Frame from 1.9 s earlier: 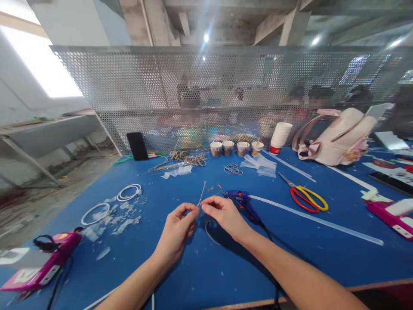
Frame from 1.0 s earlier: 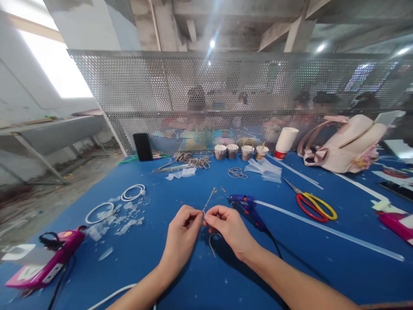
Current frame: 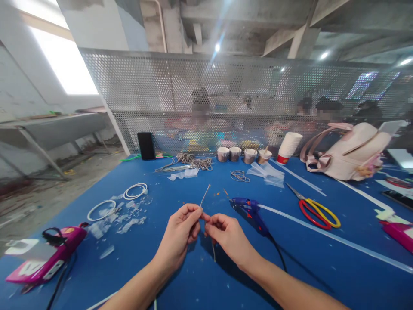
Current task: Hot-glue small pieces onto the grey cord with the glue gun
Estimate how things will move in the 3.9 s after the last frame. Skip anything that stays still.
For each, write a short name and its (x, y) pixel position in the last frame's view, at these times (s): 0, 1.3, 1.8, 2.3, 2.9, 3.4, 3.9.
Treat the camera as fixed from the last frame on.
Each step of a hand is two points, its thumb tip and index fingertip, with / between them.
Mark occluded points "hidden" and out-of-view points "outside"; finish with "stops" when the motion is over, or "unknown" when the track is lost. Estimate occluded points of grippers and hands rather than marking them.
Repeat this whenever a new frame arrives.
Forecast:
thin grey cord: (201, 205) (205, 211) (212, 218) stops
blue hot glue gun: (248, 208) (248, 210) (244, 221) (245, 221) (245, 223) (249, 221) hidden
left hand: (203, 208)/(203, 215) (208, 213)/(201, 221) (214, 219)/(207, 223) (214, 217)/(208, 222) (213, 219)/(208, 224) (215, 215)/(209, 221) (214, 214)/(209, 221)
right hand: (204, 226)/(206, 234) (242, 217)/(241, 229) (238, 230)/(246, 246) (238, 228)/(246, 244) (239, 231)/(242, 245) (240, 228)/(246, 243) unknown

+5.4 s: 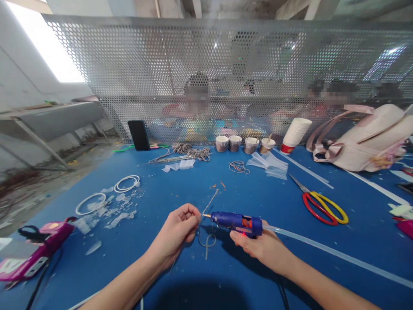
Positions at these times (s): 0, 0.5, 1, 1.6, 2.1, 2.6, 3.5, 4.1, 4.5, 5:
thin grey cord: (202, 215) (203, 215) (202, 215) (202, 214) (197, 207) (197, 207) (200, 209) (199, 209) (199, 208) (205, 246)
blue hot glue gun: (238, 223) (239, 223) (239, 222) (240, 221) (242, 201) (242, 206) stops
left hand: (204, 215)/(200, 218) (204, 215)/(199, 218) (205, 215)/(199, 218) (204, 214)/(197, 217) (199, 207)/(195, 212) (194, 213)/(194, 217) (198, 214)/(196, 219) (196, 216)/(195, 220) (196, 215)/(194, 219) (199, 249)/(194, 254)

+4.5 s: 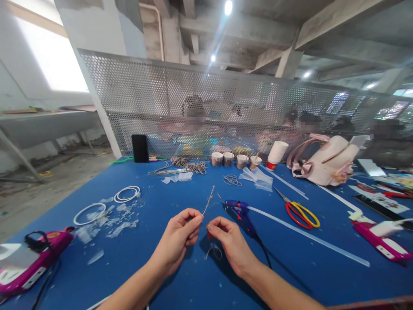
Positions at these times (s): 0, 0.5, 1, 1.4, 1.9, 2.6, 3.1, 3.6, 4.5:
thin grey cord: (205, 212) (212, 242) (191, 248) (191, 234) (201, 284) (188, 228) (198, 220) (198, 206) (220, 221)
blue hot glue gun: (238, 211) (238, 211) (238, 211) (238, 211) (238, 211) (238, 211) (238, 211) (243, 205) (253, 194)
left hand: (204, 216)/(201, 221) (209, 242)/(203, 249) (192, 248)/(190, 258) (189, 244)/(183, 248) (196, 290)/(191, 300) (188, 235)/(184, 239) (200, 226)/(195, 230) (198, 206)/(196, 209) (219, 224)/(217, 230)
right hand: (206, 226)/(209, 234) (207, 235)/(210, 234) (200, 250)/(199, 256) (201, 249)/(195, 257) (197, 265)/(196, 264) (196, 242)/(192, 248) (205, 245)/(202, 248) unknown

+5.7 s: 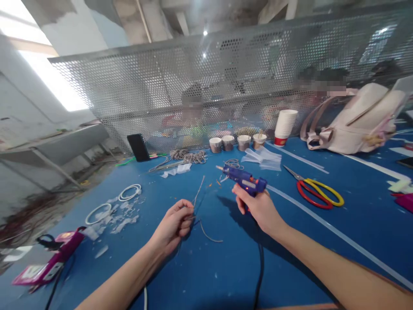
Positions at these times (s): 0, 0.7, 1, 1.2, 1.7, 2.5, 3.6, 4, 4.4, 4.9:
blue hot glue gun: (246, 181) (227, 207) (226, 207) (224, 211) (224, 211) (226, 208) (225, 210) (223, 214) (224, 212) (233, 190)
right hand: (232, 188)/(236, 199) (222, 215)/(226, 227) (221, 216)/(223, 227) (219, 220)/(221, 229) (220, 218)/(222, 228) (221, 215)/(222, 226) (220, 219)/(222, 231) (219, 221)/(220, 230) (219, 221)/(224, 232) (227, 194)/(229, 201)

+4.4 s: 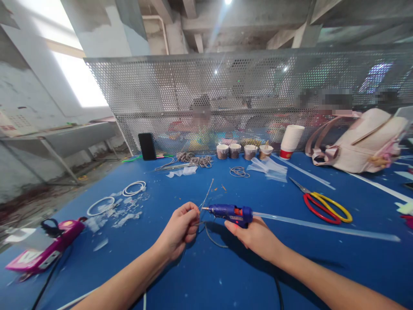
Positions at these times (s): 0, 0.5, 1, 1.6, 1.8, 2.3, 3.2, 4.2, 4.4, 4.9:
thin grey cord: (201, 208) (201, 206) (200, 207) (202, 207) (204, 208) (208, 206) (208, 203) (207, 210) (209, 237) (208, 253)
blue hot glue gun: (233, 214) (241, 194) (239, 198) stops
left hand: (202, 214)/(195, 213) (200, 215)/(195, 213) (200, 214)/(194, 213) (203, 215)/(197, 215) (204, 214)/(198, 215) (207, 215)/(200, 218) (206, 208)/(202, 218) (208, 214)/(203, 222) (206, 226)/(200, 234) (191, 253)/(186, 263)
right hand: (226, 223)/(230, 236) (234, 198)/(235, 206) (246, 213)/(256, 218) (200, 218)/(202, 221) (200, 218)/(203, 219) (203, 217)/(207, 219) (206, 217)/(209, 221) (208, 221)/(211, 220) (207, 223)/(208, 222) (202, 241)/(199, 243)

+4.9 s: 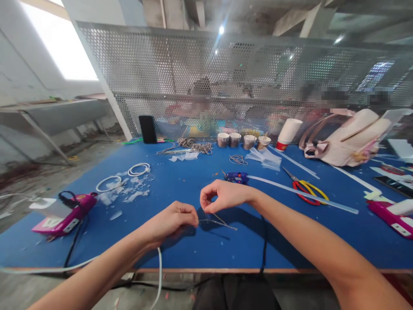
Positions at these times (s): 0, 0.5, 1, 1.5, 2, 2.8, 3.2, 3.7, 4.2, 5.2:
thin grey cord: (213, 221) (192, 193) (194, 195) (198, 222) (184, 193) (191, 225) (183, 198) (191, 219) (183, 217) (190, 203)
left hand: (199, 222)/(195, 228) (187, 201)/(186, 211) (190, 206)/(184, 212) (197, 224)/(188, 227) (182, 205)/(178, 210) (193, 226)/(182, 231) (181, 210)/(174, 217) (187, 225)/(183, 230) (185, 214)/(178, 223) (187, 214)/(187, 218)
right hand: (208, 213)/(206, 214) (196, 207)/(188, 213) (189, 204)/(189, 208) (194, 216)/(194, 218) (192, 204)/(188, 208) (190, 217)/(189, 220) (188, 210)/(186, 215) (185, 216)/(186, 216) (188, 217)/(187, 221) (187, 219)/(199, 224)

